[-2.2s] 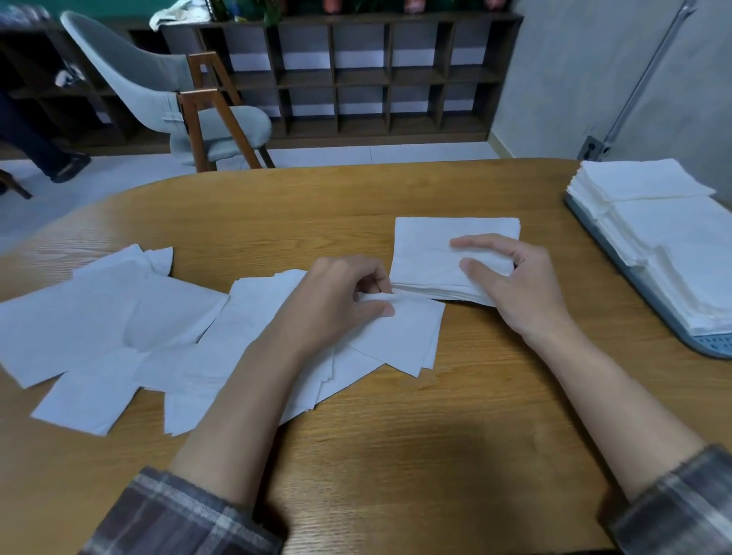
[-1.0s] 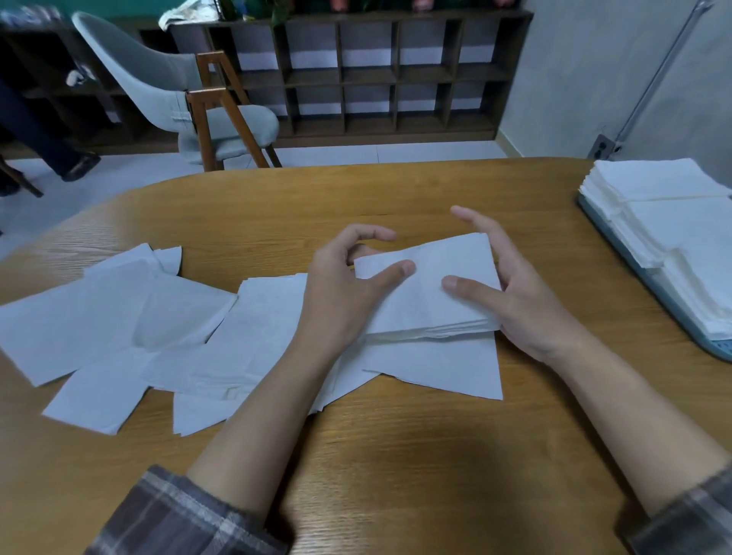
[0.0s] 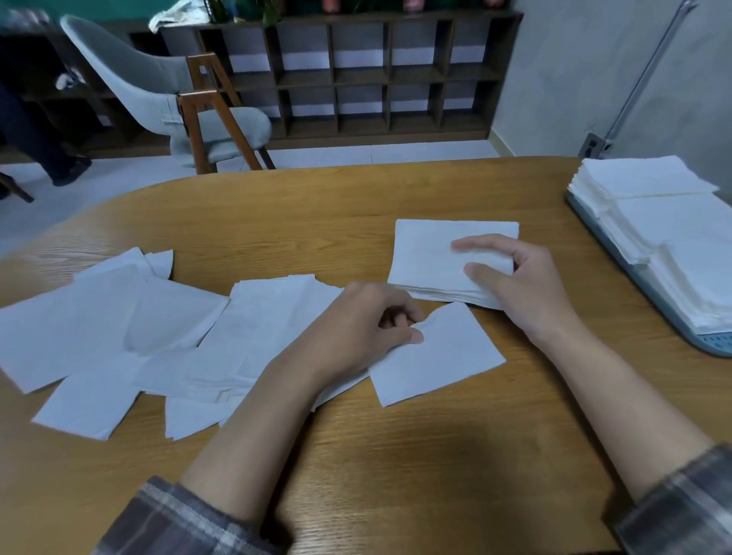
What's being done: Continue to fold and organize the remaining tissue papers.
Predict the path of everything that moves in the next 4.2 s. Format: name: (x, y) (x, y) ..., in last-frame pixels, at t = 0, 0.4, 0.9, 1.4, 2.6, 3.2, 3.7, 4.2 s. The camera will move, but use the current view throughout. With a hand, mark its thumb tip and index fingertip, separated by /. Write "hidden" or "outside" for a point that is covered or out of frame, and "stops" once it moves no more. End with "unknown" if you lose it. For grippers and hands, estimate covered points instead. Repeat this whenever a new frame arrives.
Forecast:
stack of folded white tissues: (453, 262) (440, 274) (416, 297) (422, 282) (470, 244) (462, 245) (441, 255) (432, 275)
loose pile of white tissues: (265, 347) (265, 347) (265, 347) (265, 347) (367, 350) (365, 363) stops
white tissue sheet: (435, 354) (427, 298) (408, 291) hidden hidden hidden hidden hidden
white tissue sheet: hidden hidden hidden hidden (384, 335) (388, 332) (427, 278) (433, 270)
left hand: (418, 336)/(417, 328) (412, 287)/(406, 272) (403, 270)/(385, 255) (397, 272)/(380, 238) (435, 340)/(435, 300) (414, 314)/(420, 286) (396, 271)/(385, 233) (400, 256)/(372, 214)
right hand: (470, 267)/(454, 248) (453, 254)/(426, 271) (424, 290)/(429, 217) (437, 284)/(429, 241) (484, 253)/(471, 228) (472, 251)/(459, 240) (459, 259)/(448, 245) (451, 258)/(446, 220)

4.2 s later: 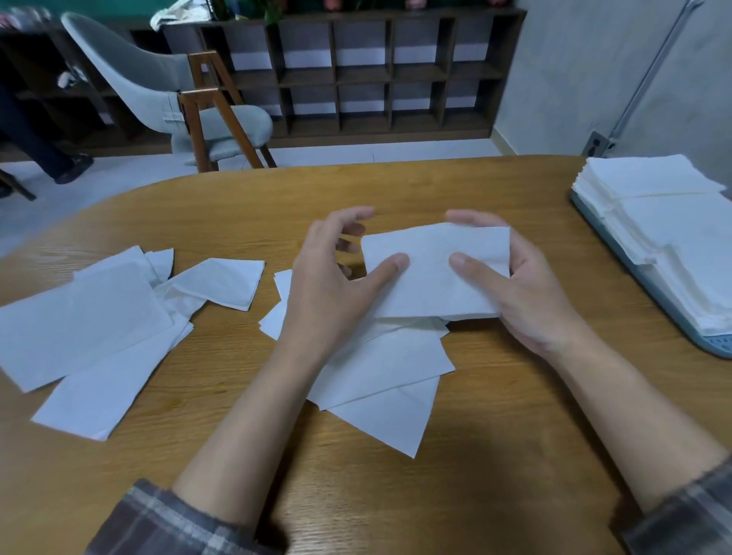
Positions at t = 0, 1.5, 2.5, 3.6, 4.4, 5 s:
stack of folded white tissues: (435, 275) (461, 251) (428, 262) (427, 264) (457, 246) (426, 256)
white tissue sheet: hidden (387, 312) (421, 280) (427, 259) hidden hidden
white tissue sheet: hidden hidden hidden hidden (386, 309) (412, 287)
left hand: (402, 256)/(374, 212) (406, 331)/(398, 304) (402, 256)/(415, 252) (395, 258)/(367, 205) (396, 298)/(400, 307) (409, 272)/(413, 273)
right hand: (454, 257)/(449, 219) (472, 255)/(466, 231) (437, 282)/(433, 266) (456, 257)/(464, 205) (472, 255)/(459, 232) (431, 284)/(432, 268)

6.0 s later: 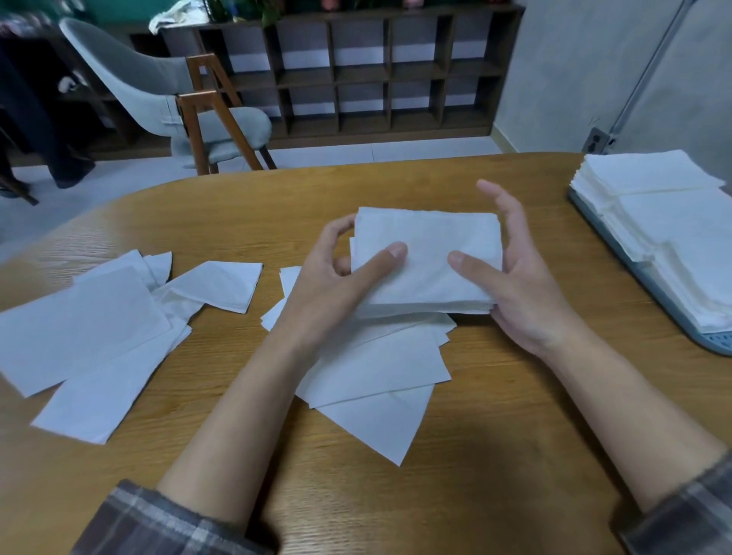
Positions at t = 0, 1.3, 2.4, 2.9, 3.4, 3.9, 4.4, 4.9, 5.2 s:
stack of folded white tissues: (427, 262) (429, 257) (423, 266) (415, 269) (458, 249) (446, 252) (439, 254) (421, 277) (435, 262)
white tissue sheet: hidden (418, 289) (423, 265) hidden hidden hidden hidden hidden hidden
white tissue sheet: hidden hidden hidden hidden (382, 313) (382, 321) (418, 275) (421, 272) (434, 258)
left hand: (401, 247)/(370, 214) (408, 277)/(404, 258) (401, 251)/(366, 204) (392, 254)/(366, 205) (418, 333)/(409, 245) (402, 306)/(405, 315) (400, 269)/(400, 245) (405, 270)/(389, 218) (411, 262)/(362, 197)
right hand: (447, 257)/(473, 185) (440, 268)/(438, 264) (448, 262)/(472, 181) (439, 267)/(486, 180) (464, 255)/(454, 232) (467, 258)/(446, 244) (445, 264)/(444, 268) (441, 264)/(434, 233) (456, 251)/(478, 175)

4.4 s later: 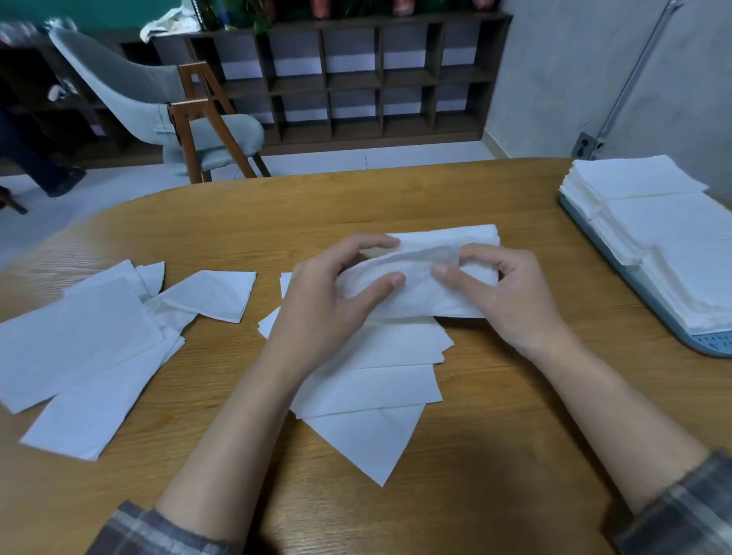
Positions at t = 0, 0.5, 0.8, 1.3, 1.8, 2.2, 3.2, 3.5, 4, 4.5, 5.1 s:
stack of folded white tissues: (432, 261) (414, 284) (428, 269) (416, 276) (436, 259) (431, 262) (414, 278) (413, 277) (435, 264) (431, 264) (427, 266)
white tissue sheet: (412, 283) (414, 279) (427, 265) hidden hidden hidden hidden hidden hidden hidden hidden
white tissue sheet: (375, 346) (375, 346) (375, 346) (375, 346) (377, 348) (398, 294) (414, 276) hidden hidden hidden hidden
white tissue sheet: hidden hidden hidden hidden hidden (367, 374) (367, 374) (367, 374) (371, 376) (373, 385) (377, 329)
left hand: (394, 276)/(393, 253) (399, 278)/(382, 226) (404, 270)/(355, 205) (398, 282)/(366, 213) (408, 335)/(408, 334) (392, 279)/(389, 257) (395, 264)/(366, 220) (396, 277)/(363, 218) (413, 355)/(401, 334) (410, 362)/(407, 329) (403, 276)/(396, 269)
right hand: (438, 270)/(437, 274) (434, 271)/(427, 240) (448, 258)/(468, 183) (431, 287)/(423, 259) (446, 271)/(434, 249) (440, 269)/(439, 264) (434, 271)/(462, 192) (433, 284)/(422, 258) (451, 269)/(440, 245) (445, 267)/(434, 251) (423, 289)/(414, 278)

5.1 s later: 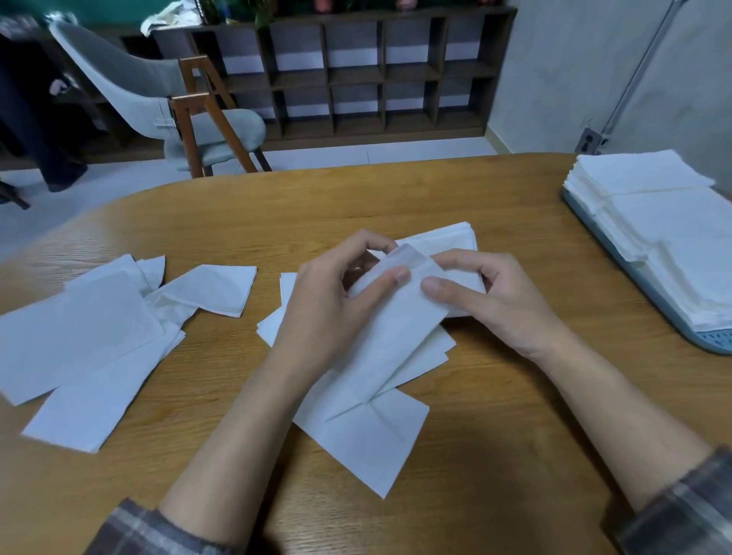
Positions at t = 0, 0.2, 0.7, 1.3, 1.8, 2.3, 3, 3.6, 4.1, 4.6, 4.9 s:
stack of folded white tissues: (429, 261) (437, 259) (416, 282) (420, 273) (419, 285) (396, 265) (427, 269) (421, 268) (438, 259) (439, 256) (413, 263)
white tissue sheet: (377, 324) (398, 291) (413, 275) (420, 270) hidden hidden hidden hidden hidden hidden hidden
white tissue sheet: hidden (380, 363) (380, 363) (380, 363) (380, 363) (380, 363) (380, 363) (380, 363) (380, 359) (375, 359) (384, 326)
left hand: (404, 271)/(397, 263) (404, 284)/(393, 234) (379, 263)/(358, 220) (394, 247)/(358, 207) (423, 293)/(383, 224) (376, 253)/(338, 208) (400, 278)/(366, 208) (388, 267)/(365, 207) (435, 385)/(418, 349) (405, 343)/(406, 346) (398, 286)/(406, 288)
right hand: (424, 284)/(416, 273) (443, 260)/(438, 264) (442, 273)/(428, 237) (443, 273)/(456, 195) (420, 302)/(442, 206) (458, 278)/(437, 226) (450, 274)/(438, 236) (449, 282)/(437, 259) (454, 266)/(445, 243) (455, 267)/(444, 244) (425, 294)/(419, 274)

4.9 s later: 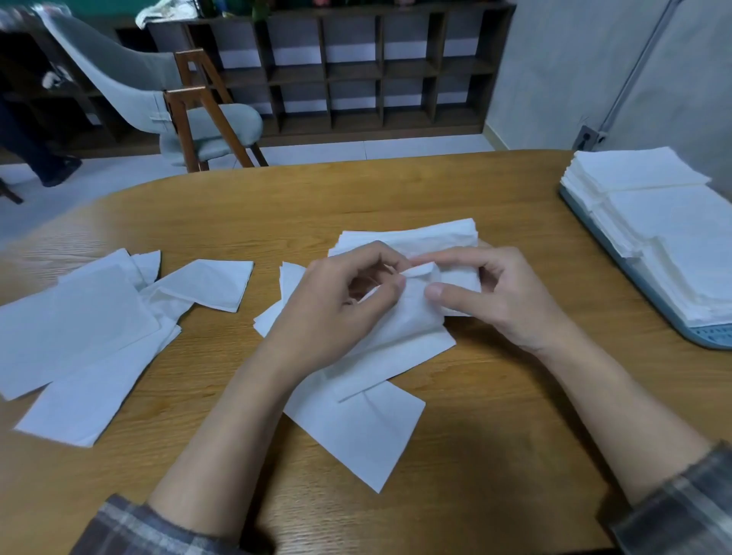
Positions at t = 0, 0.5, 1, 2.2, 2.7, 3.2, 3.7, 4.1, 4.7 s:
stack of folded white tissues: (409, 257) (410, 278) (400, 288) (417, 272) (442, 256) (445, 249) (436, 250) (434, 242) (437, 251)
white tissue sheet: (380, 320) (400, 282) (400, 284) hidden hidden hidden hidden hidden hidden
white tissue sheet: hidden (387, 354) (387, 354) (387, 354) (387, 349) (389, 347) (388, 339) (393, 321) (422, 275)
left hand: (395, 281)/(402, 283) (389, 264)/(372, 219) (392, 271)/(372, 214) (390, 265)/(369, 217) (392, 323)/(389, 306) (391, 316)/(382, 316) (398, 302)/(382, 299) (396, 275)/(380, 277) (407, 299)/(406, 255)
right hand: (421, 289)/(416, 269) (437, 275)/(420, 254) (434, 269)/(415, 257) (439, 272)/(425, 249) (455, 255)/(444, 232) (461, 249)/(448, 226) (454, 243)/(437, 237) (458, 245)/(434, 235) (463, 238)/(456, 234)

